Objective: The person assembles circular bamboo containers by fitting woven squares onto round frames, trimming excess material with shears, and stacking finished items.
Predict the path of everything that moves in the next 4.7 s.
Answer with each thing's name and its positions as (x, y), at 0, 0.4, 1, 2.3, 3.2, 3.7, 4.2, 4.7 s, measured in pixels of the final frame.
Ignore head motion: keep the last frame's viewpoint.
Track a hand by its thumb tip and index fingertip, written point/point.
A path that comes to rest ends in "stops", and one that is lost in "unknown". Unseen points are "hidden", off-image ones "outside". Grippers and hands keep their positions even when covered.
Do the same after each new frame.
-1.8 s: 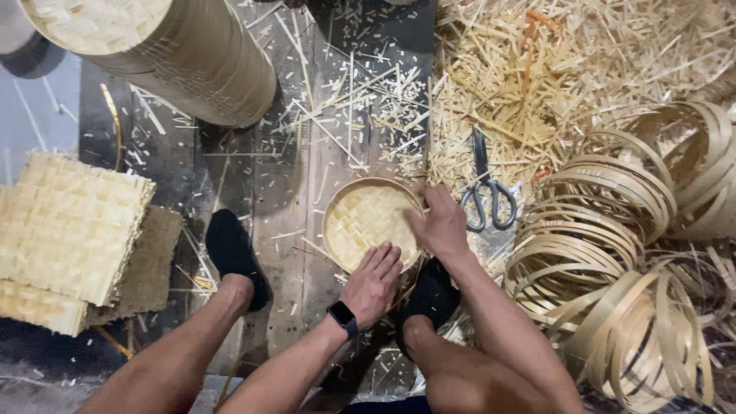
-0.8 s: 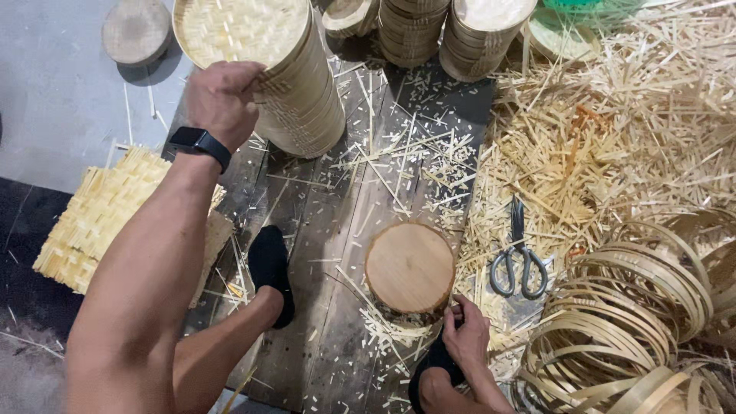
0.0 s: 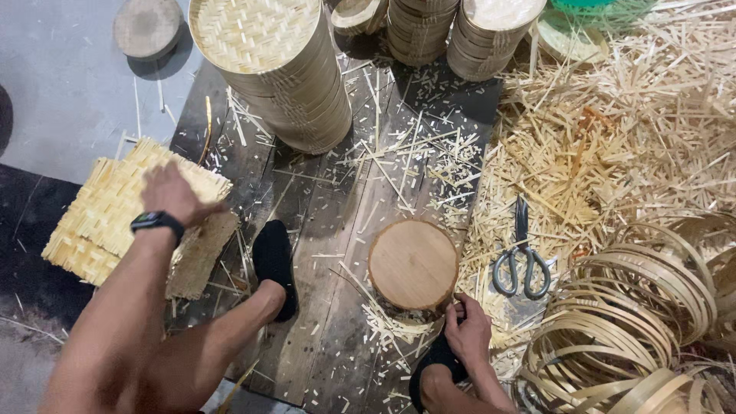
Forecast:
round woven bamboo tray: (255, 23) (255, 23) (269, 31) (290, 24) stops
woven bamboo square mat: (155, 201) (155, 201) (155, 201) (155, 206) (437, 274) (431, 261) stops
left hand: (223, 201)/(178, 160) (205, 122)/(167, 94) (190, 19)/(216, 20) (212, 238)/(172, 219) (406, 318)/(417, 297) (387, 252)/(381, 246) (386, 253)/(377, 248) (413, 312)/(416, 315)
right hand: (452, 307)/(460, 296) (473, 261)/(476, 249) outside (504, 334)/(505, 333) (489, 282)/(482, 283) (470, 274)/(474, 272) (471, 274)/(480, 268) (468, 275)/(475, 274)

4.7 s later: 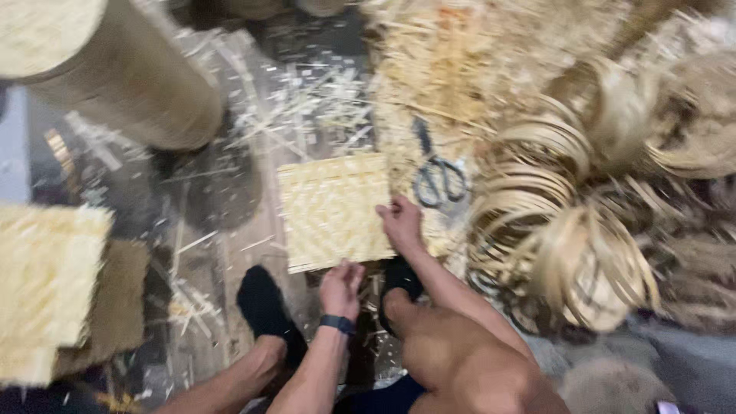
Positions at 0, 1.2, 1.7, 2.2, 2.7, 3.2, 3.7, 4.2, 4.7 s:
thin bamboo hoop: hidden (663, 230) (465, 187) (409, 281) (391, 298) (334, 215) (328, 200) (335, 207) (338, 210)
left hand: (342, 262)/(345, 263) (378, 243)/(381, 247) (368, 143)/(395, 134) (334, 187)/(354, 202) (310, 159)/(333, 222) (268, 156)/(275, 177) (246, 166)/(268, 173) (289, 203)/(285, 202) (296, 213)/(288, 210)
right hand: (377, 207)/(385, 204) (625, 255)/(638, 259) (492, 289)/(506, 274) (380, 208)/(395, 189) (335, 223)/(335, 210) (406, 155)/(395, 178) (391, 171)/(391, 159) (376, 191)/(381, 183) (378, 196)/(383, 189)

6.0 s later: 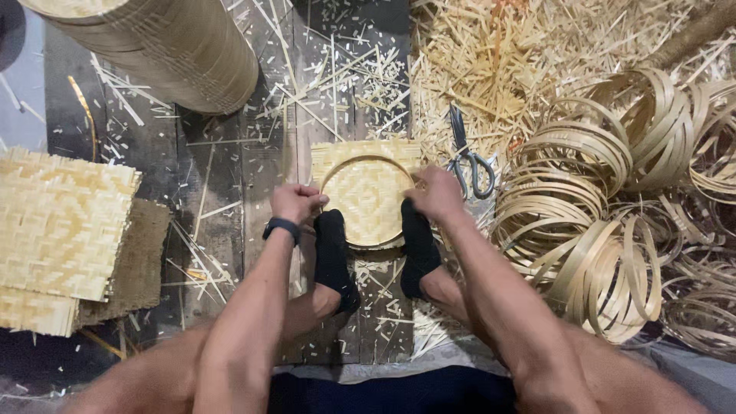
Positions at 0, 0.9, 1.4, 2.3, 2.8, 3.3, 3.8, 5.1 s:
dark metal shears: (465, 153) (465, 153) (465, 153) (465, 153) (465, 153) (451, 165) (459, 201) (420, 185)
left hand: (326, 197)/(317, 190) (369, 138)/(369, 142) (367, 144)/(357, 155) (354, 151)/(345, 166) (348, 227)/(359, 209) (381, 203)/(363, 178) (381, 201)/(380, 179) (383, 207)/(370, 173)
right hand: (405, 200)/(414, 177) (387, 145)/(384, 140) (387, 141)/(398, 143) (394, 154)/(390, 165) (488, 189)/(500, 189) (452, 197)/(468, 182) (434, 207)/(432, 203) (431, 195)/(447, 192)

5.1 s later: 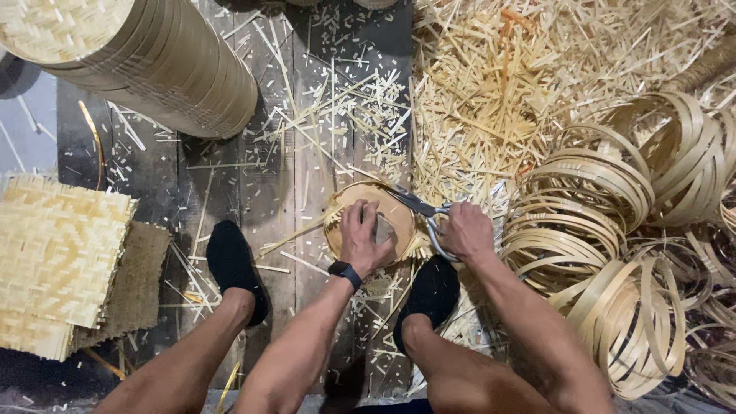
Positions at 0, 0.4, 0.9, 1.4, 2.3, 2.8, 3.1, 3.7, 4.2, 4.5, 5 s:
woven bamboo square mat: (368, 224) (366, 226) (370, 230) (366, 224) (369, 228) (370, 236) (366, 231) (371, 235) (365, 240) stops
thin bamboo hoop: (368, 224) (366, 226) (370, 230) (365, 224) (368, 229) (369, 236) (364, 231) (369, 235) (364, 240) stops
wooden press disc with block handle: (370, 225) (367, 226) (371, 231) (369, 225) (372, 230) (373, 238) (367, 232) (372, 236) stops
left hand: (389, 235)/(375, 201) (382, 248)/(381, 207) (387, 251)/(379, 209) (384, 240)/(357, 200) (376, 248)/(367, 204) (372, 257)/(386, 217) (385, 242)/(378, 212) (379, 257)/(387, 231) (378, 261)/(386, 244) (383, 254)/(367, 209) (377, 257)/(378, 212)
right hand: (442, 222)/(460, 218) (443, 227)/(467, 210) (430, 230)/(457, 223) (432, 227)/(461, 212) (431, 223)/(456, 217) (434, 218)/(450, 209) (438, 226)/(457, 211) (431, 222)/(450, 208) (433, 225)/(454, 219) (438, 226)/(451, 206) (429, 222)/(450, 211)

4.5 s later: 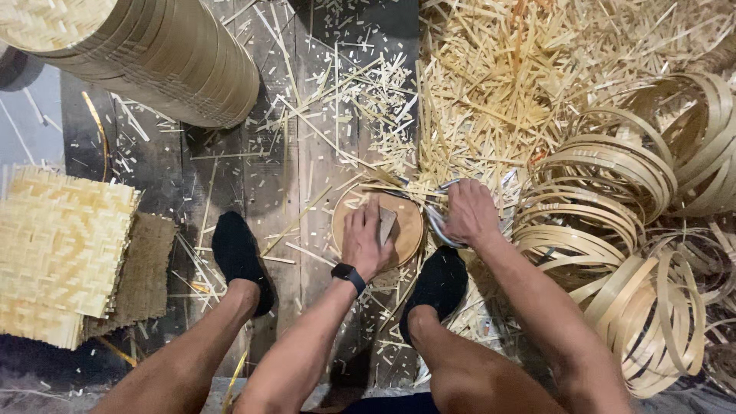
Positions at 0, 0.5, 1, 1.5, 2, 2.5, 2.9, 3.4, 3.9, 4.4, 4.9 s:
woven bamboo square mat: (377, 228) (375, 227) (381, 225) (381, 225) (379, 228) (382, 215) (381, 215) (390, 193) (396, 192) (391, 196) (382, 212)
thin bamboo hoop: (377, 228) (375, 227) (372, 225) (385, 224) (377, 229) (382, 215) (381, 214) (391, 191) (396, 191) (390, 194) (382, 211)
dark metal shears: (425, 195) (427, 197) (473, 172) stops
wooden press disc with block handle: (378, 229) (376, 227) (381, 228) (381, 228) (380, 231) (382, 211) (380, 214) (399, 201) (403, 198) (398, 204) (386, 218)
left hand: (389, 241)/(372, 195) (382, 243)/(383, 198) (370, 189)/(354, 170) (392, 186)/(386, 182) (343, 213)/(337, 211) (337, 218)/(346, 217) (356, 236)/(361, 238) (376, 198)/(375, 177) (377, 179)/(377, 168) (367, 178)/(371, 167) (341, 187)/(337, 178)
right hand: (445, 212)/(459, 191) (436, 208)/(458, 196) (458, 207)/(483, 185) (420, 214)/(424, 215) (417, 229)/(418, 226) (420, 228)/(415, 234) (411, 236)/(408, 240) (389, 211)/(414, 198) (391, 214)/(416, 199) (388, 219)/(418, 200) (401, 223)/(420, 212)

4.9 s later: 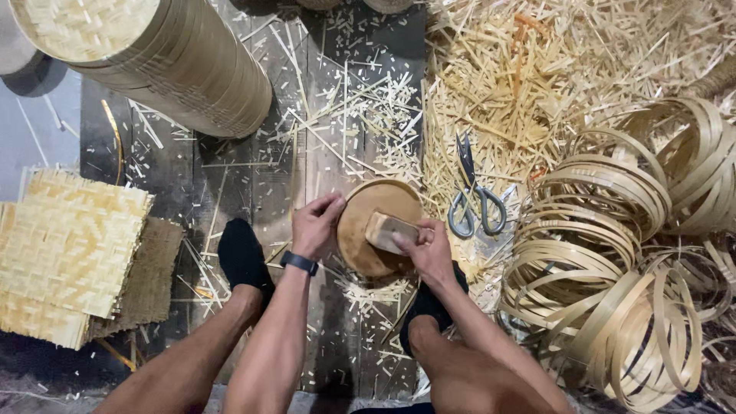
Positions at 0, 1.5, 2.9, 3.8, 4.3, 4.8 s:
woven bamboo square mat: (381, 227) (357, 227) outside outside outside outside
thin bamboo hoop: (381, 227) (359, 227) outside outside outside outside
left hand: (342, 202)/(338, 194) (326, 182)/(327, 181) (119, 63)/(112, 22) (114, 123)/(85, 130) (6, 17)/outside outside
right hand: (398, 237)/(417, 227) (419, 241)/(415, 235) (421, 242)/(422, 240) (435, 214)/(439, 195) outside outside

